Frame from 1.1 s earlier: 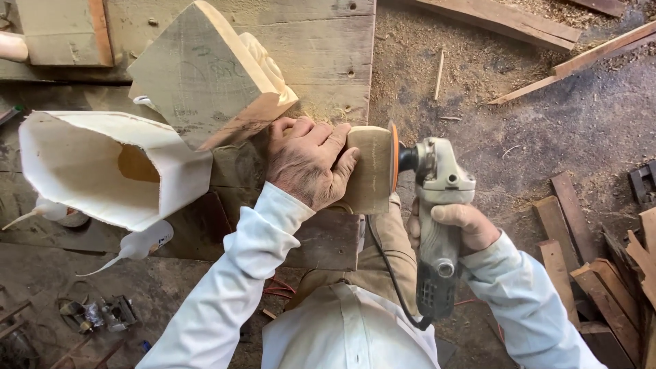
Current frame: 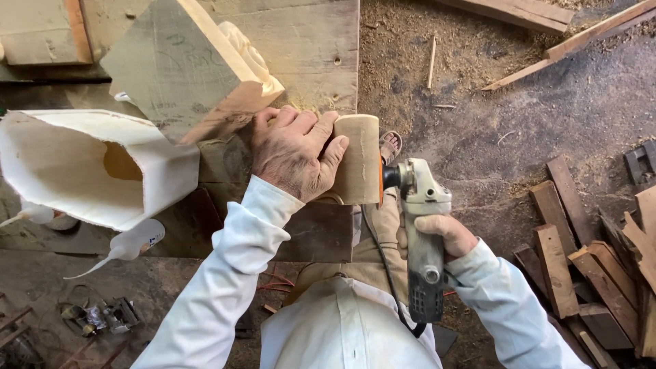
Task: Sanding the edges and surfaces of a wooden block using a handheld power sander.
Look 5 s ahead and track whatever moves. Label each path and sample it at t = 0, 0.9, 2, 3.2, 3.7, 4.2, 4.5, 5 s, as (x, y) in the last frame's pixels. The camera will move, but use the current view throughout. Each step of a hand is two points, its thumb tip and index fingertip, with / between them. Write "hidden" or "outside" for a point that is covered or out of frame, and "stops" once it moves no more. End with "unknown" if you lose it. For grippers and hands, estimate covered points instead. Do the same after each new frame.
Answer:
angle grinder with orange sanding disc: (423, 234) (419, 223) (450, 231) (599, 243) (632, 95) (583, 46) (543, 40) outside
wooden block with rounded edges: (352, 160) (353, 159) (352, 163) (265, 175) (283, 148) (273, 150) (271, 146) (195, 211)
left hand: (343, 138)/(335, 118) (343, 139)/(336, 117) (349, 182)/(332, 112) (319, 169)/(254, 177) (339, 156)/(276, 183) (274, 167)/(260, 171) (265, 168)/(252, 173) (463, 270)/(426, 199)
right hand: (415, 223)/(402, 227) (407, 213)/(400, 209) (431, 229)/(417, 216) (601, 260)/(574, 228) (650, 88)/(592, 89) (590, 23)/(542, 32) (542, 14)/(495, 7) outside

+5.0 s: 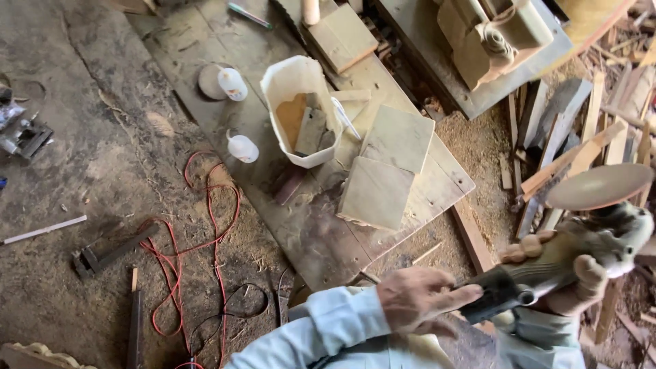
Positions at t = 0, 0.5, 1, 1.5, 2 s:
angle grinder with orange sanding disc: (559, 256) (479, 266) (313, 216) (238, 227) (246, 244)
wooden block with rounded edges: (375, 194) (375, 194) (375, 194) (363, 215) (381, 208)
left hand: (454, 335)/(472, 291) (397, 351)/(417, 263) (309, 274)/(297, 229) (258, 281)/(227, 247) (289, 294)/(257, 274)
right hand: (577, 265)/(546, 240) (495, 282)/(463, 249) (367, 222)/(401, 189) (372, 259)/(343, 230) (365, 249)/(348, 228)

